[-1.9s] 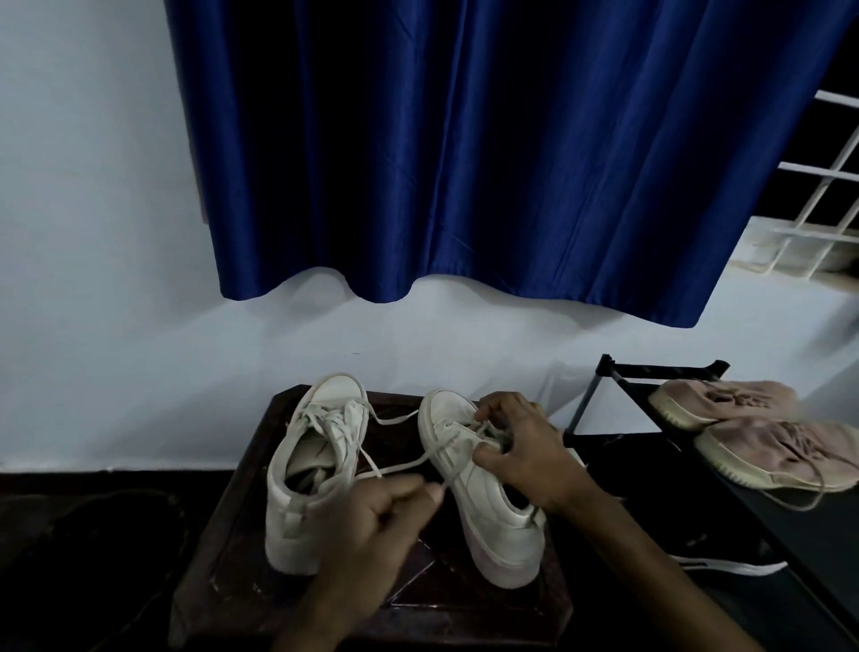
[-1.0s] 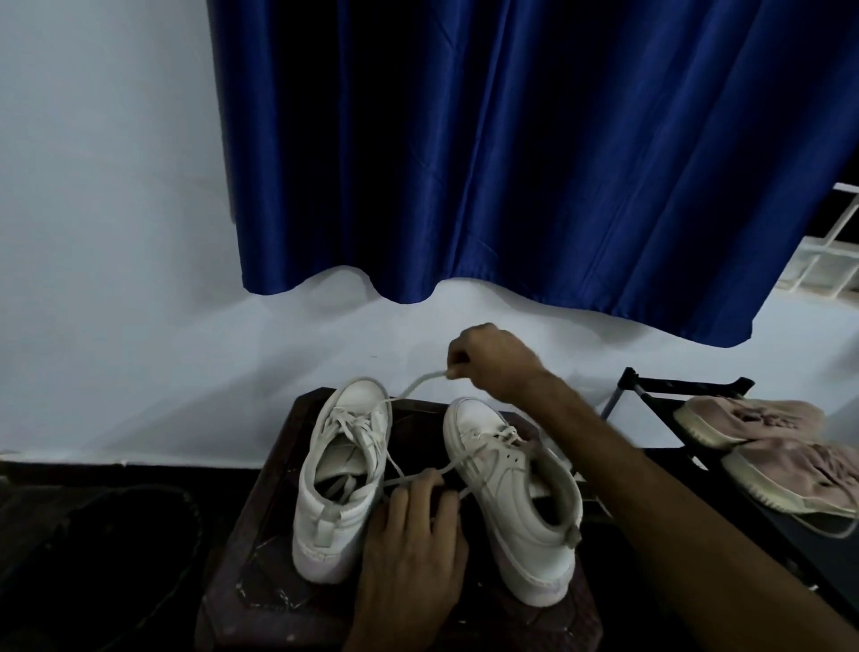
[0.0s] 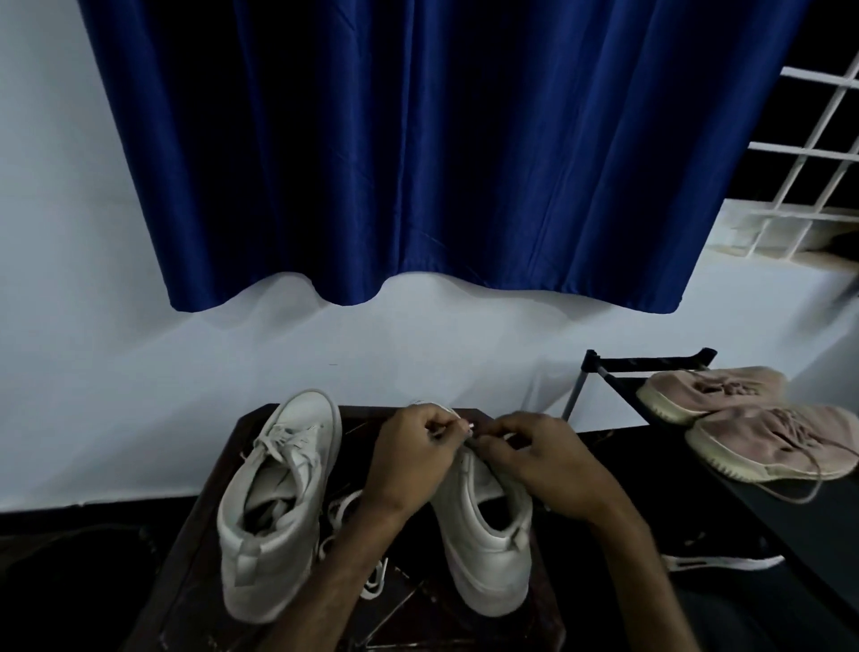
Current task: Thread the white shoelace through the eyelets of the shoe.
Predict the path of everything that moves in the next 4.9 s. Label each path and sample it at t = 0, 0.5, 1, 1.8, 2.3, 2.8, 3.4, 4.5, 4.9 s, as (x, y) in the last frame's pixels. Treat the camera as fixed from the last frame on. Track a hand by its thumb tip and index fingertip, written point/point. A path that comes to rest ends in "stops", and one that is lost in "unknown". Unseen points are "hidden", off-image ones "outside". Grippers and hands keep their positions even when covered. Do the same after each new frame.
white sneaker: (479, 522) (479, 516) (427, 503) (452, 507) (454, 508) (456, 506) (452, 505) stops
white shoelace: (450, 433) (469, 438) (464, 439) (479, 447) (503, 493) (514, 521) (501, 508) (499, 497) (465, 441)
left hand: (466, 423)/(466, 433) (476, 429)/(468, 437) (468, 432)/(460, 434) (470, 454)/(474, 452) (471, 465)/(474, 458) (476, 465)/(476, 457) (475, 466)/(472, 456) (481, 475)/(454, 392) (488, 435)/(445, 418)
right hand: (476, 440)/(474, 443) (509, 431)/(517, 458) (475, 453)/(467, 456) (492, 455)/(494, 469) (519, 516)/(531, 527) (533, 563)/(554, 573) (511, 538)/(531, 543) (492, 495)/(511, 501) (473, 453)/(488, 467)

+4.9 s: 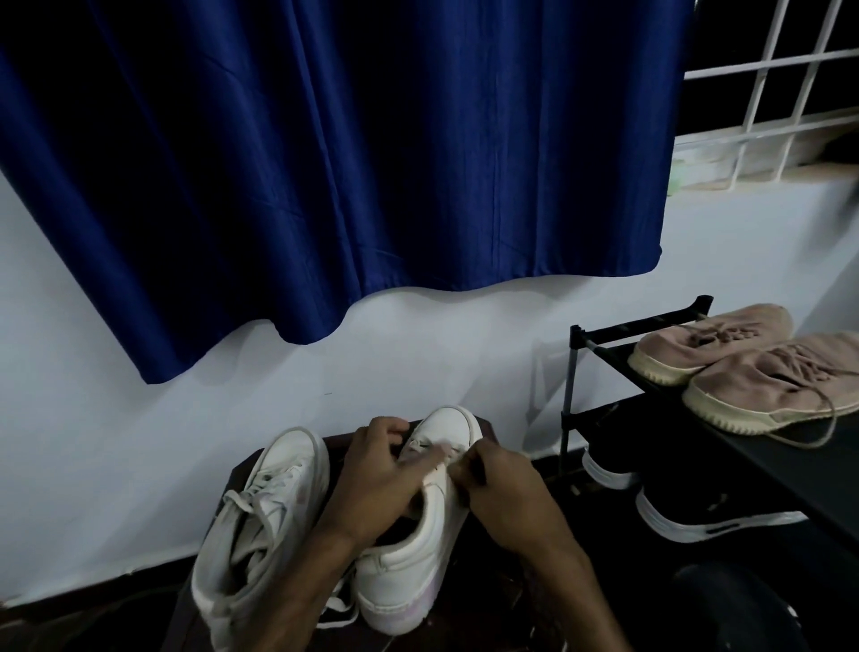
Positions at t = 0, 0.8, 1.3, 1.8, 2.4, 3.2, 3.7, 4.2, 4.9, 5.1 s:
white shoelace: (440, 452) (437, 390) (433, 459) (494, 515) (486, 502) (479, 496) (471, 548) (468, 548) (468, 565) (469, 563)
left hand: (451, 444)/(416, 431) (295, 314)/(306, 338) (311, 400)/(302, 426) (403, 470)/(385, 467) (363, 468)/(366, 487) (365, 468)/(368, 487) (365, 468)/(366, 487) (356, 472)/(363, 486) (365, 468)/(370, 486) (350, 446)/(372, 465)
right hand: (450, 462)/(468, 473) (485, 201)/(459, 167) (390, 162)/(380, 179) (496, 332)/(453, 343) (419, 406)/(399, 410) (385, 454)/(388, 446) (383, 448)/(397, 442) (383, 443)/(400, 438) (377, 457)/(396, 452) (371, 461)/(390, 452)

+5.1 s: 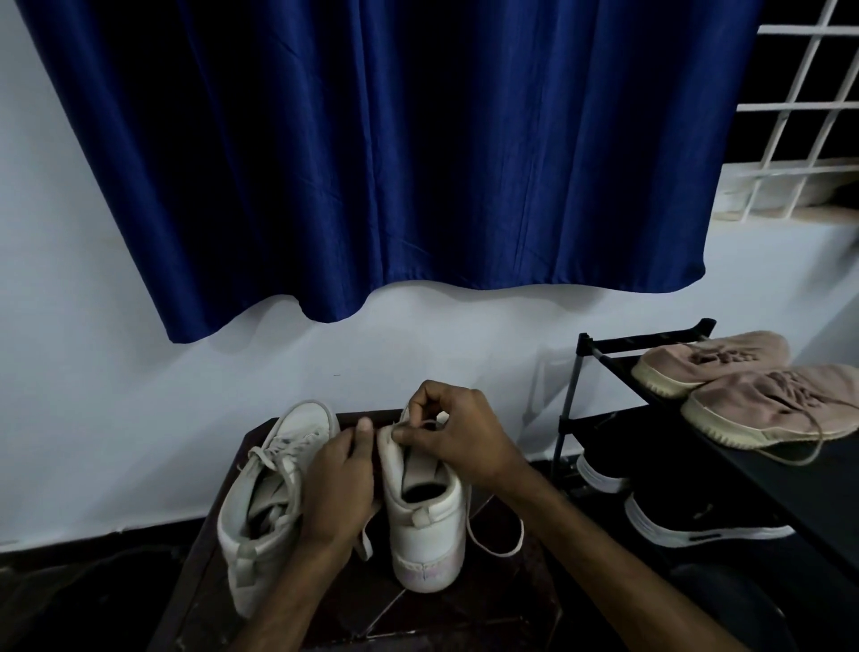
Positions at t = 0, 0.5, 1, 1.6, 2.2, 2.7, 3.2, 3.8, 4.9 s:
white sneaker: (424, 497) (458, 499) (446, 504) (455, 497) (446, 495) (447, 505) (447, 505) (447, 505) (476, 499)
white shoelace: (478, 535) (422, 475) (434, 444) (409, 475) (389, 517) (398, 526) (398, 518) (391, 519) (418, 550)
left hand: (374, 418)/(392, 439) (404, 468)/(411, 477) (438, 450)/(438, 456) (409, 452)/(391, 451) (391, 597)/(346, 650) (398, 625)/(359, 626) (380, 641)/(366, 621) (343, 347)/(361, 336) (471, 422)/(454, 453)
right hand: (393, 434)/(413, 427) (428, 470)/(459, 451) (442, 459)/(448, 462) (454, 459)/(464, 464) (447, 459)/(458, 463) (374, 434)/(377, 428) (357, 409)/(362, 395) (353, 342)/(349, 339) (499, 418)/(496, 442)

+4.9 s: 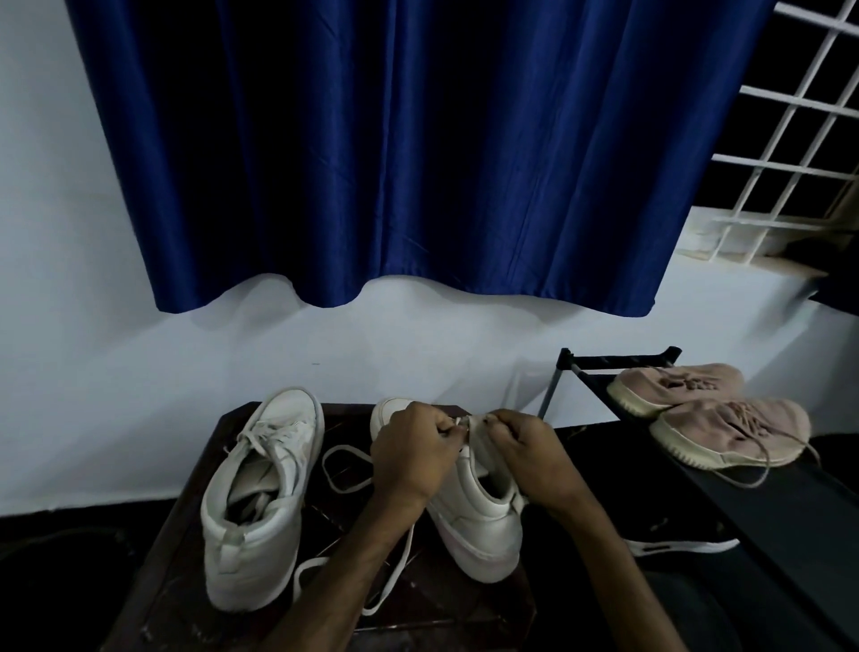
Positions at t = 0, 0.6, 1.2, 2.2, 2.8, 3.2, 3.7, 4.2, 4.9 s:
white sneaker: (467, 497) (417, 491) (428, 488) (434, 494) (430, 486) (422, 489) stops
white shoelace: (403, 544) (360, 539) (463, 448) (441, 436) (437, 430) (432, 429) (435, 432) (432, 439) (485, 354)
left hand: (463, 423)/(445, 452) (460, 422)/(453, 425) (453, 459)/(447, 432) (454, 472)/(446, 438) (462, 466)/(424, 384) (458, 460)/(420, 398) (464, 455)/(414, 400) (389, 411)/(398, 443) (465, 349)/(477, 350)
right hand: (490, 421)/(485, 443) (476, 432)/(454, 447) (487, 457)/(476, 470) (442, 441)/(450, 446) (448, 458)/(457, 463) (443, 438)/(450, 446) (443, 446)/(454, 454) (443, 465)/(459, 481) (492, 298)/(484, 263)

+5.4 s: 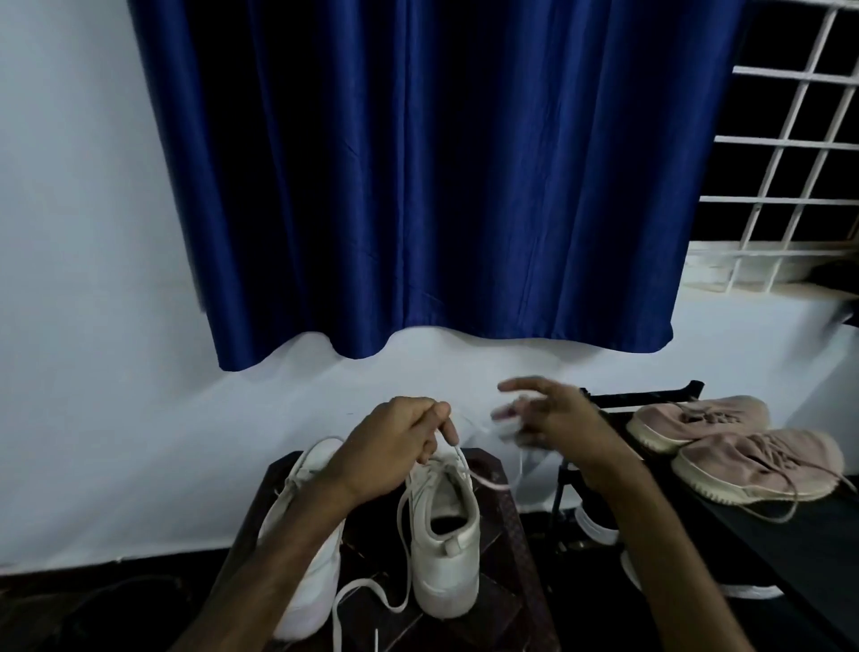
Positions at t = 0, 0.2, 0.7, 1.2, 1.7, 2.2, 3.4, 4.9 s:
white shoelace: (463, 464) (471, 460) (471, 466) (497, 486) (425, 466) (415, 488) (433, 478) hidden
left hand: (445, 403)/(454, 446) (469, 407)/(449, 442) (454, 401)/(448, 436) (446, 460)/(423, 471) (415, 474)/(417, 497) (408, 476)/(423, 487) (432, 497)/(431, 522) unknown
right hand: (519, 405)/(502, 393) (485, 406)/(466, 401) (479, 416)/(473, 424) (470, 428)/(468, 432) (425, 465)/(432, 469) (420, 471)/(431, 473) (442, 499)/(467, 500) (451, 493)/(469, 501)

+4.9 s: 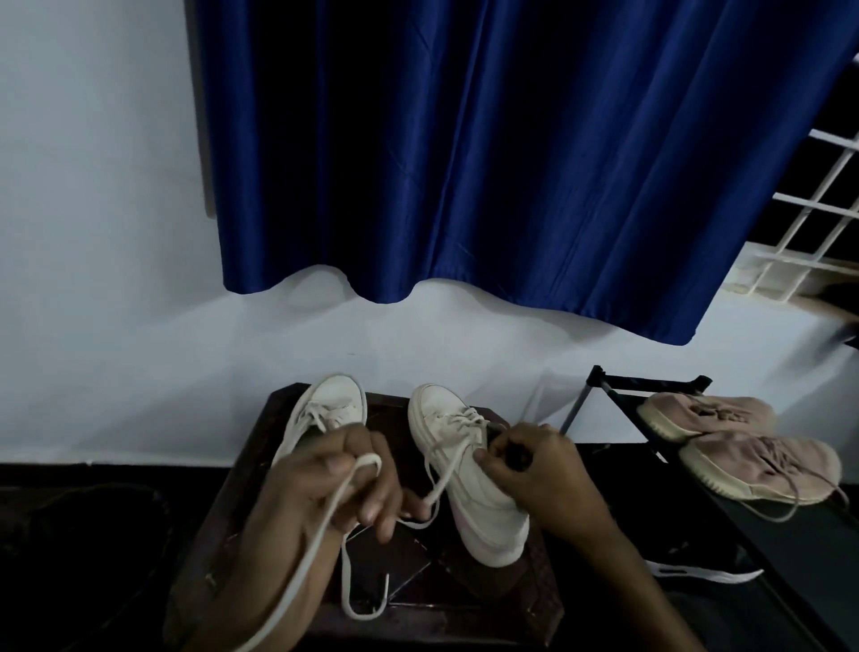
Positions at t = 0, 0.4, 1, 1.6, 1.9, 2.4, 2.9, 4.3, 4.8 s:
white sneaker: (467, 476) (474, 474) (474, 474) (474, 474) (474, 474) (497, 484) (509, 488) (488, 487) (483, 485)
white shoelace: hidden (410, 545) (392, 550) (417, 469) (432, 455) (485, 426) stops
right hand: (476, 452)/(493, 463) (387, 523)/(373, 518) (383, 523)/(381, 514) (442, 356)/(437, 345) (467, 383)/(476, 361) (505, 424)/(496, 422) (508, 429)/(500, 413) (493, 438)/(493, 445) (498, 434)/(494, 433)

